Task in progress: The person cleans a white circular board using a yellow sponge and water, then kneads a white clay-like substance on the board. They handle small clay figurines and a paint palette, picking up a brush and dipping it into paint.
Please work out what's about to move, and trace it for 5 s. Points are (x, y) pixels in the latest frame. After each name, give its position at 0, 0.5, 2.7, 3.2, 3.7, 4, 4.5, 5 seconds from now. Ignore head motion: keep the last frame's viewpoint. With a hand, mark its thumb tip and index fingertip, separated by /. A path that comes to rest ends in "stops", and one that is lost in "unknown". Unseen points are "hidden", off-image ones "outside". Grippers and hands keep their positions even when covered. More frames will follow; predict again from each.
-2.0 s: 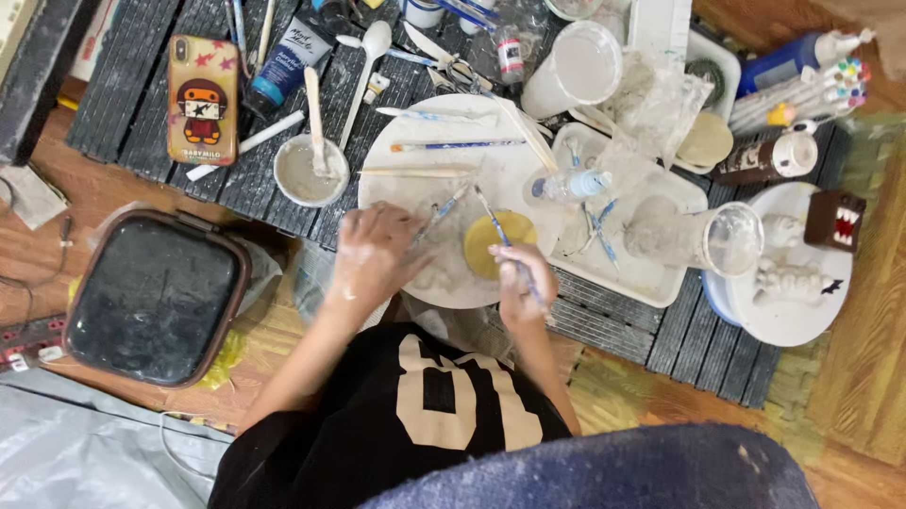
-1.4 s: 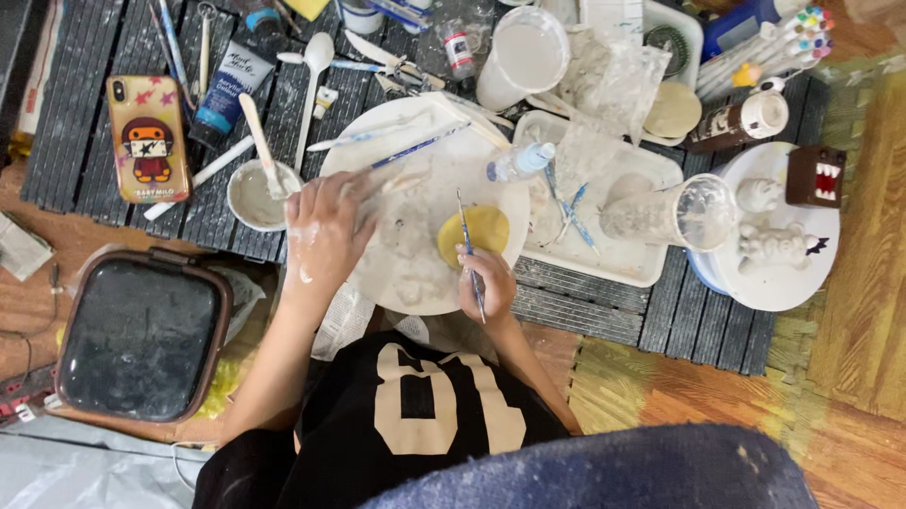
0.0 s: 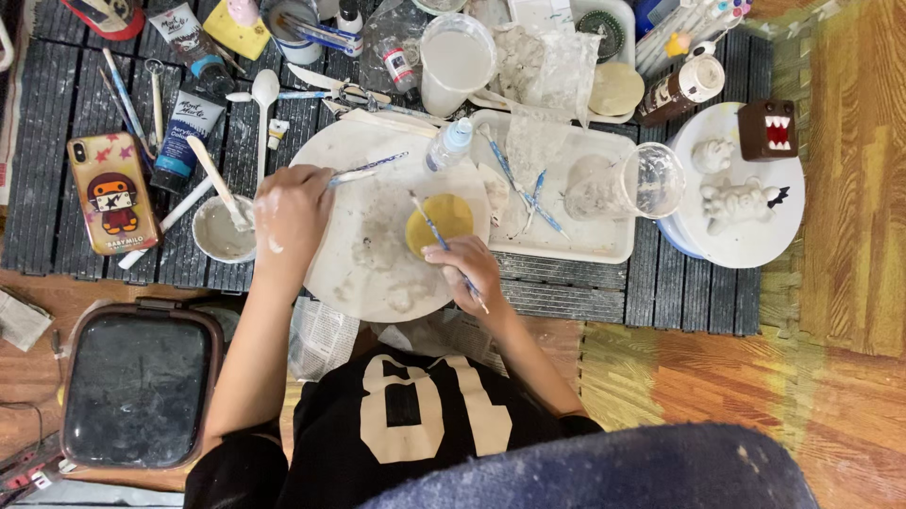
round yellow sponge: (439, 225) (439, 225) (511, 225) (477, 242) (432, 225) stops
dark blue paintbrush: (368, 167) (402, 250) (493, 44) stops
bunch of wooden and white sculpting tools: (347, 178) (380, 259) (220, 181) stops
small lump of gray clay: (372, 250) hidden (374, 235) (391, 245) (412, 255) (546, 217) (528, 49) hidden
left hand: (331, 186)/(328, 176) (363, 259)/(370, 243) (377, 225)/(369, 205) (409, 248)/(400, 225) (418, 268)/(405, 240) (417, 270)/(408, 232) (396, 245)/(391, 218) (402, 243)/(397, 211)
right hand: (442, 261)/(433, 258) (433, 249)/(428, 238) (530, 226)/(538, 205) (487, 241)/(493, 223) (423, 260)/(428, 225) (525, 212)/(527, 197) (505, 70)/(513, 47) (509, 48)/(516, 43)

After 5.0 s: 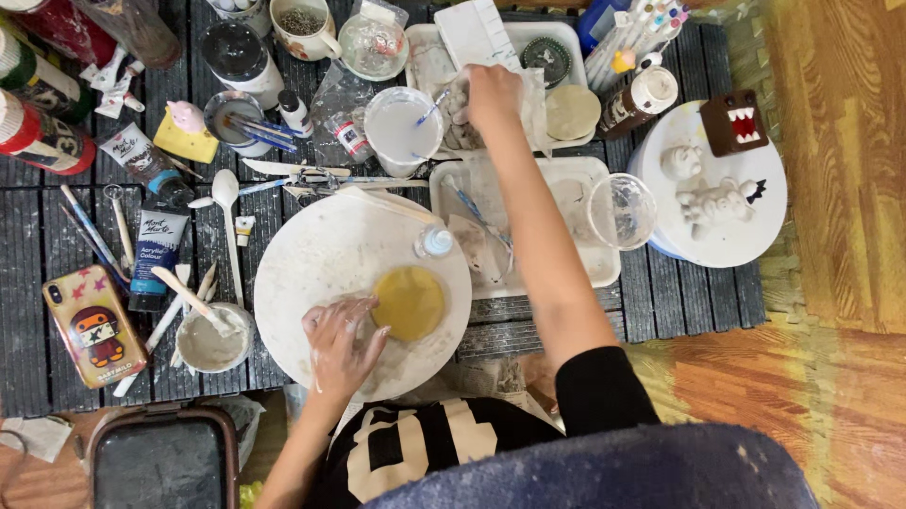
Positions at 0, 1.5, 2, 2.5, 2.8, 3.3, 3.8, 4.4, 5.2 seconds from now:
round yellow sponge: (408, 303) (408, 303) (408, 303) (404, 299) (413, 310) (517, 220) (397, 113) (399, 116) (425, 85)
tall clear plastic cup with clay scraps: (609, 213) (606, 216) (504, 355) (350, 368) (335, 390) (335, 344) stops
left hand: (385, 327)/(372, 300) (386, 323)/(370, 298) (463, 368)/(435, 319) (375, 353)/(346, 313) (371, 362)/(347, 320) (376, 362)/(325, 319) stops
right hand: (461, 92)/(467, 85) (568, 236)/(637, 214) (459, 342)/(488, 287) (411, 335)/(433, 285) (426, 323)/(446, 276) (529, 228)/(541, 207) (403, 124)/(421, 96) (406, 106)/(422, 98) (442, 55)/(438, 52)

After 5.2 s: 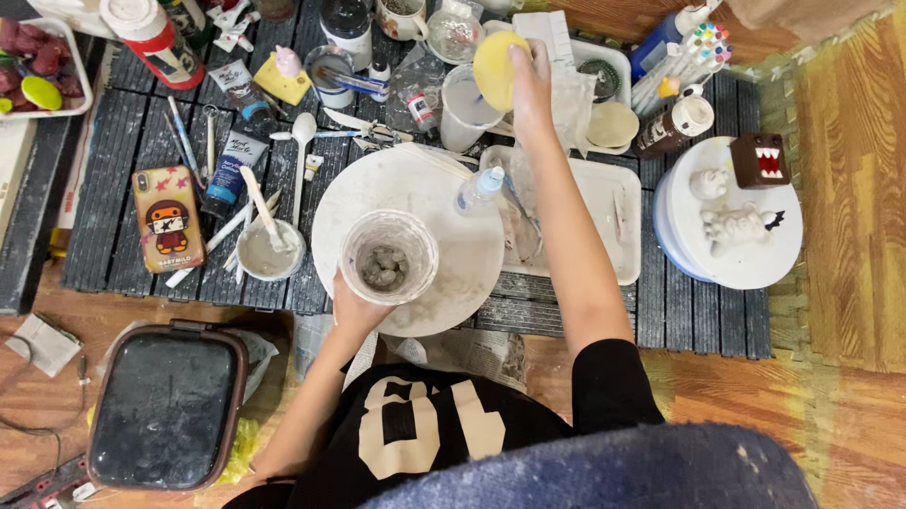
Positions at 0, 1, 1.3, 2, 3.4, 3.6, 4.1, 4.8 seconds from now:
round yellow sponge: (498, 69) (394, 207) (403, 211) (393, 248) (419, 256) (420, 256) (411, 229) (400, 191)
tall clear plastic cup with clay scraps: (388, 259) (395, 273) (400, 278) (405, 295) (409, 292) (410, 292) (420, 291) (394, 249)
right hand: (519, 46)/(514, 46) (384, 195)/(370, 204) (396, 196)/(383, 208) (374, 241)/(366, 254) (405, 252)/(424, 281) (411, 249)/(424, 278) (397, 253)/(405, 270) (405, 202)/(383, 178)

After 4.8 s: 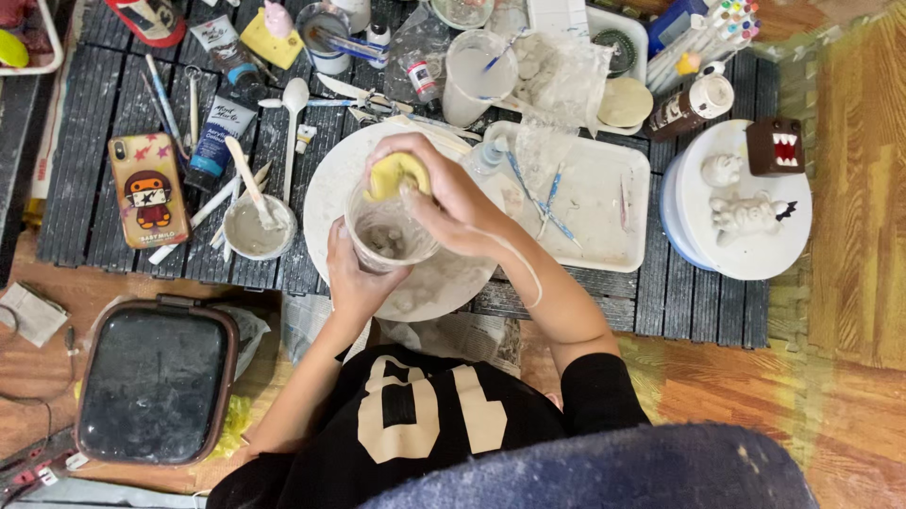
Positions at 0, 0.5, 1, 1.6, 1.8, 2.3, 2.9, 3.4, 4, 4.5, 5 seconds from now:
round yellow sponge: (398, 175) (440, 94) (475, 12) (569, 90) (595, 112) (652, 159) (584, 191) stops
tall clear plastic cup with clay scraps: (389, 230) (430, 226) (484, 257) (489, 231) (476, 211) (383, 199) (551, 262) (688, 210) (668, 144) (686, 195) (662, 217)
left hand: (414, 260)/(365, 211) (449, 257)/(406, 198) (467, 290)/(452, 228) (480, 269)/(447, 208) (470, 257)/(437, 197) (424, 250)/(381, 187) (528, 303)/(517, 231) (473, 274)/(471, 230) (449, 281)/(447, 246) (452, 281)/(450, 249) (455, 284)/(457, 251)
right hand: (403, 186)/(379, 159) (443, 90)/(426, 69) (465, 0)/outside (486, 52)/(467, 18) (486, 66)/(464, 37) (674, 155)/(684, 134) (537, 309)/(581, 230) (642, 225)/(735, 199) (629, 153)/(708, 141) (646, 207)/(727, 185) (624, 232)/(715, 224)

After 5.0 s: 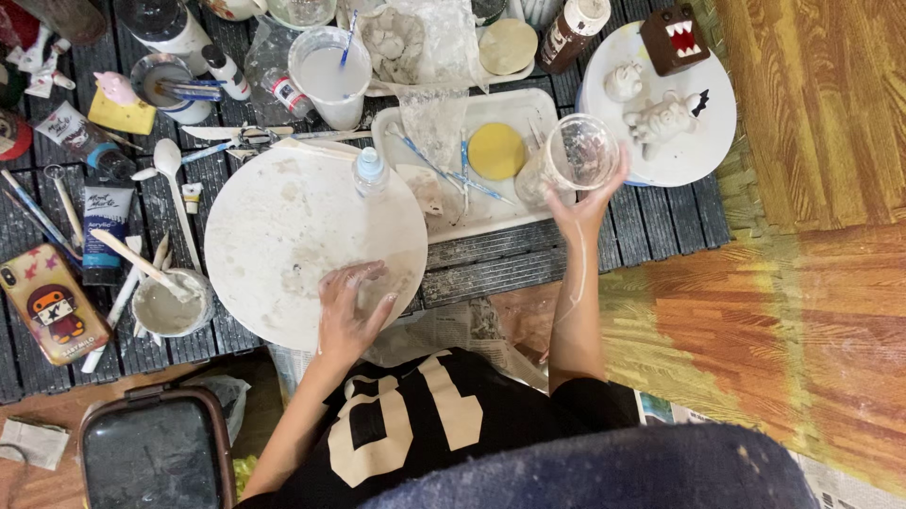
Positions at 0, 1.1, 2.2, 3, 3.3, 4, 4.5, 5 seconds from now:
lump of whitish clay: hidden (391, 41) (457, 106) (220, 252) (324, 308) (287, 256) (242, 257) (304, 248)
left hand: (392, 298)/(379, 266) (359, 283)/(345, 251) (279, 295)/(266, 280) (233, 263)/(195, 257) (350, 305)/(319, 291) (297, 253)/(272, 265) (258, 269)/(223, 278) (293, 278)/(252, 266)
right hand: (545, 185)/(630, 145) (393, 48)/(389, 35) (505, 50)/(474, 86) (211, 201)/(180, 194) (183, 118)/(157, 134) (204, 211)/(198, 195) (269, 231)/(248, 216) (313, 270)/(300, 240)

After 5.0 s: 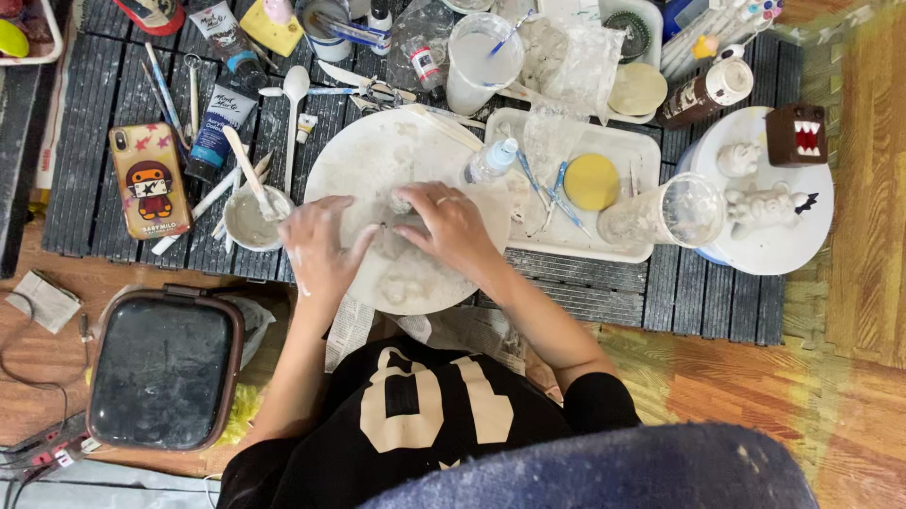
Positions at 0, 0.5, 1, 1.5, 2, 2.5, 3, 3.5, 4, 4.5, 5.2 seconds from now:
lump of whitish clay: (401, 204) (397, 205) (393, 211) (393, 213) (389, 214) (394, 213) (458, 202) (381, 172) (372, 223) (337, 174) (426, 270)
left hand: (378, 228)/(349, 204) (357, 235)/(335, 215) (336, 166)/(328, 167) (259, 184)/(245, 183) (224, 202)/(210, 208) (254, 214)/(237, 215) (354, 245)/(336, 205) (361, 256)/(342, 225) (337, 255)/(328, 227) (332, 256)/(305, 231) (304, 241)/(282, 218)
right hand: (399, 227)/(402, 195) (392, 225)/(397, 201) (389, 228)/(392, 207) (388, 225)/(396, 207) (384, 225)/(391, 208) (392, 226)/(394, 204) (451, 207)/(449, 182) (379, 177)/(376, 157) (379, 233)/(364, 215) (346, 186)/(332, 170) (429, 275)/(416, 268)

